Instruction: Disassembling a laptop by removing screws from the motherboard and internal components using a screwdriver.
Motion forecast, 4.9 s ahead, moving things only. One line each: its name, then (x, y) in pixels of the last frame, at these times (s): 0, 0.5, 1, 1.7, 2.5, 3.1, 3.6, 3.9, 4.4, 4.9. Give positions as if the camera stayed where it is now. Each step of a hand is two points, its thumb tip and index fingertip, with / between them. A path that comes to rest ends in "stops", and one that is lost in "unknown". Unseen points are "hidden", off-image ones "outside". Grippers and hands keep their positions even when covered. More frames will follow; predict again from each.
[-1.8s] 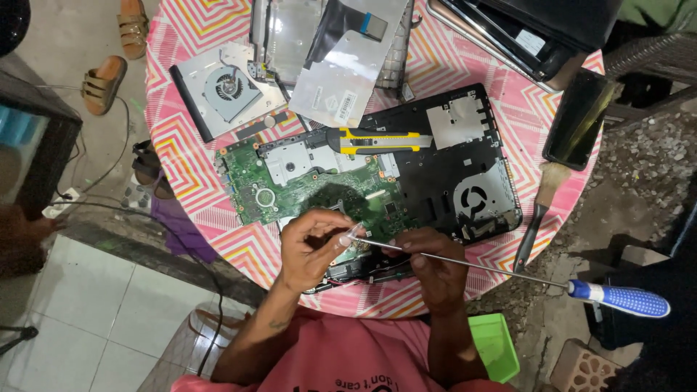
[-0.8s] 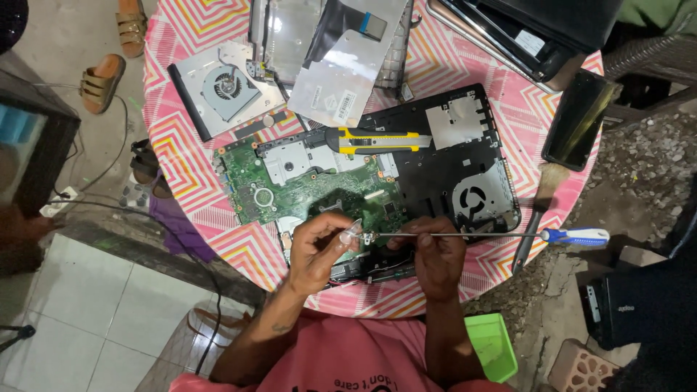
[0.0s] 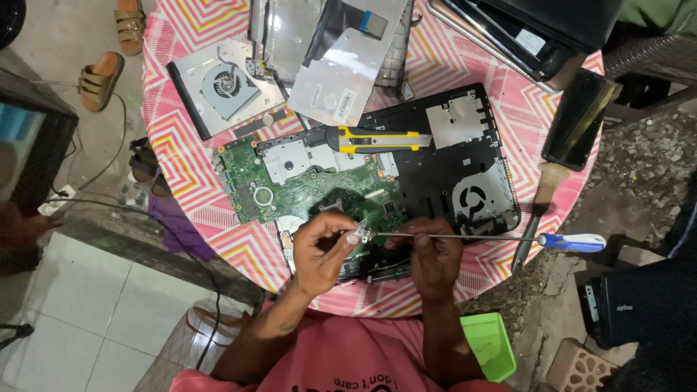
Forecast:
long screwdriver with blue and white handle: (490, 237) (495, 245) (490, 238) (478, 297) (485, 299) (589, 257) (578, 249) (578, 252) (569, 252) (552, 241)
left hand: (356, 232)/(356, 229) (330, 218)/(337, 218) (357, 231)/(357, 225) (327, 209)/(335, 207) (327, 209)/(333, 208) (381, 263)/(380, 216) (376, 261)/(372, 219) (373, 257)/(373, 217) (373, 258)/(373, 219) (439, 243)/(437, 198)
right hand: (424, 235)/(411, 235) (428, 237)/(415, 236) (430, 233)/(417, 233) (408, 258)/(397, 249) (406, 257)/(397, 246) (461, 218)/(455, 218) (448, 217)/(445, 217) (450, 218)/(448, 216) (439, 216)/(439, 216) (409, 198)/(424, 205)

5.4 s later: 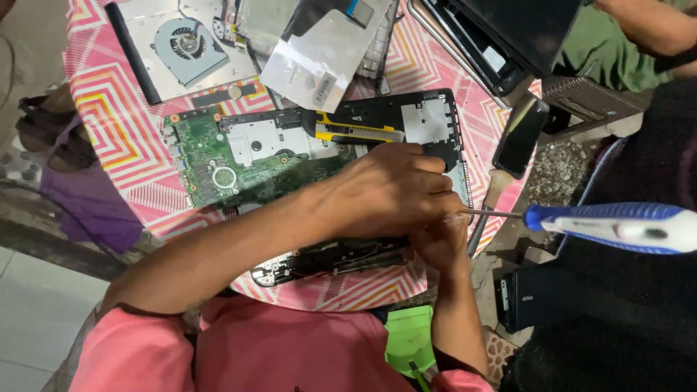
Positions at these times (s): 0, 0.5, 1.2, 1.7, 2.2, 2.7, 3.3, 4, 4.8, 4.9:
long screwdriver with blue and white handle: (539, 218) (533, 233) (533, 230) (548, 218) (502, 216) (495, 220) (490, 240) (489, 223) (471, 197) (478, 192)
left hand: (453, 214)/(433, 212) (448, 214)/(435, 217) (438, 229)/(439, 215) (363, 233)/(368, 209) (349, 219)/(345, 228) (349, 220)/(349, 227) (346, 214)/(344, 206) (354, 212)/(355, 210) (341, 227)/(338, 220) (342, 225)/(340, 220)
right hand: (423, 209)/(428, 210) (426, 216)/(428, 209) (428, 224)/(428, 204) (456, 216)/(434, 214) (434, 213)/(411, 216) (422, 213)/(401, 215) (413, 215)/(405, 227) (398, 209)/(393, 226) (378, 214)/(372, 218) (387, 214)/(376, 217)

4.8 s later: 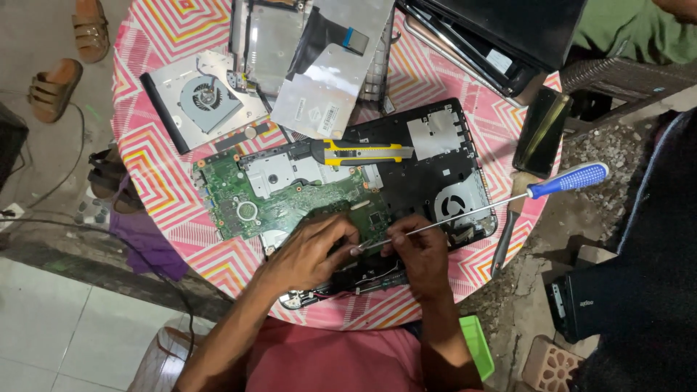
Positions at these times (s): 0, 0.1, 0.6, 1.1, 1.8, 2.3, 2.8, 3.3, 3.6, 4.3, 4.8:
long screwdriver with blue and white handle: (488, 207) (493, 202) (492, 204) (502, 210) (520, 240) (534, 284) (529, 286) (530, 277) (524, 284) (522, 319) (540, 315)
left hand: (357, 249)/(354, 242) (358, 247)/(355, 241) (357, 244)/(355, 238) (361, 249)/(358, 243) (355, 230)/(354, 213) (329, 226)/(318, 214) (329, 227)/(316, 214) (335, 235)/(318, 216) (337, 234)/(315, 213) (314, 226)/(297, 214) (337, 247)/(321, 230)
right hand: (393, 232)/(389, 236) (402, 232)/(392, 235) (406, 233)/(398, 237) (410, 233)/(403, 242) (418, 239)/(408, 244) (423, 260)/(416, 256) (413, 260)/(406, 255) (415, 254)/(410, 251) (416, 257)/(410, 252) (424, 280)/(417, 272) (437, 279)/(425, 272)

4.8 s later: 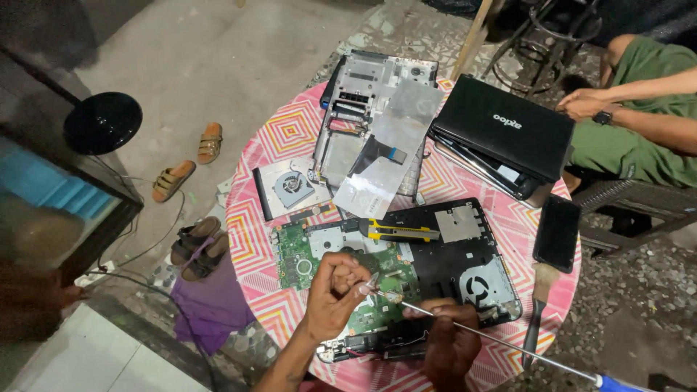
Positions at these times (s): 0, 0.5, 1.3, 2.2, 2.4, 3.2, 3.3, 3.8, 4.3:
long screwdriver with blue and white handle: (534, 355) (545, 345) (560, 354) (550, 345) (557, 349) (558, 341) (563, 332) (582, 299) (563, 301)
left hand: (368, 284)/(358, 267) (379, 286)/(368, 267) (390, 282)/(382, 267) (385, 273)/(373, 258) (384, 270)/(375, 256) (390, 273)/(384, 261) (394, 274)/(387, 260) (396, 307)/(398, 278) (398, 324)/(405, 288)
right hand: (445, 317)/(437, 315) (455, 315)/(437, 313) (472, 315)/(462, 316) (456, 308)/(448, 304) (451, 304)/(443, 301) (455, 303)/(444, 297) (455, 298)/(446, 294) (473, 285)/(462, 290) (452, 285)/(450, 286)

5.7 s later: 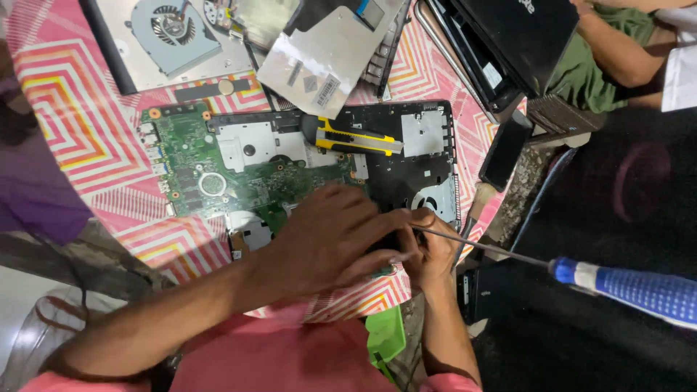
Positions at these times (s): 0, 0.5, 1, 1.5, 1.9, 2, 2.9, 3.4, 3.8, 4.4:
long screwdriver with blue and white handle: (544, 265) (520, 258) (510, 238) (531, 264) (493, 252) (496, 254) (557, 200) (508, 200) (507, 200) (509, 206)
left hand: (406, 261)/(418, 213) (471, 261)/(449, 248) (446, 238)/(457, 243) (480, 263)/(457, 250) (358, 242)/(364, 206) (326, 249)/(337, 218) (322, 246)/(330, 217) (353, 237)/(364, 234) (365, 239)/(367, 227) (381, 252)/(374, 248)
right hand: (402, 222)/(406, 224) (399, 226)/(412, 238) (392, 229)/(406, 233) (688, 341)/outside (570, 326)/(594, 264) (603, 300)/(610, 282) (446, 215)/(435, 223) (423, 225)/(402, 228) (418, 224)/(402, 226) (414, 228)/(398, 232)

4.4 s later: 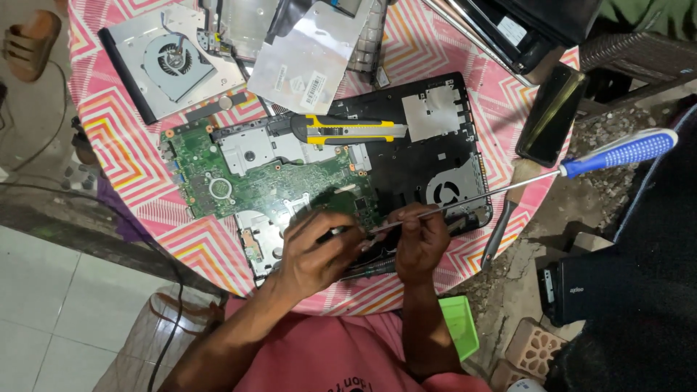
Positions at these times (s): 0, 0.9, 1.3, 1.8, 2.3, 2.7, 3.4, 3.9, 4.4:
long screwdriver with blue and white handle: (525, 182) (506, 205) (516, 216) (498, 234) (495, 241) (497, 242) (489, 239) (477, 240) (480, 311)
left hand: (365, 244)/(363, 241) (349, 238)/(357, 230) (348, 233)/(352, 229) (345, 236)/(343, 235) (346, 230)/(338, 226) (343, 231)/(339, 226) (342, 228)/(340, 224) (333, 218)/(335, 212) (313, 225)/(325, 212)
right hand: (411, 217)/(399, 222) (407, 224)/(399, 227) (407, 224)/(399, 229) (404, 232)/(397, 232) (401, 230)/(394, 233) (400, 231)/(392, 231) (399, 226)/(392, 227) (396, 233)/(389, 232) (371, 257)/(366, 249)

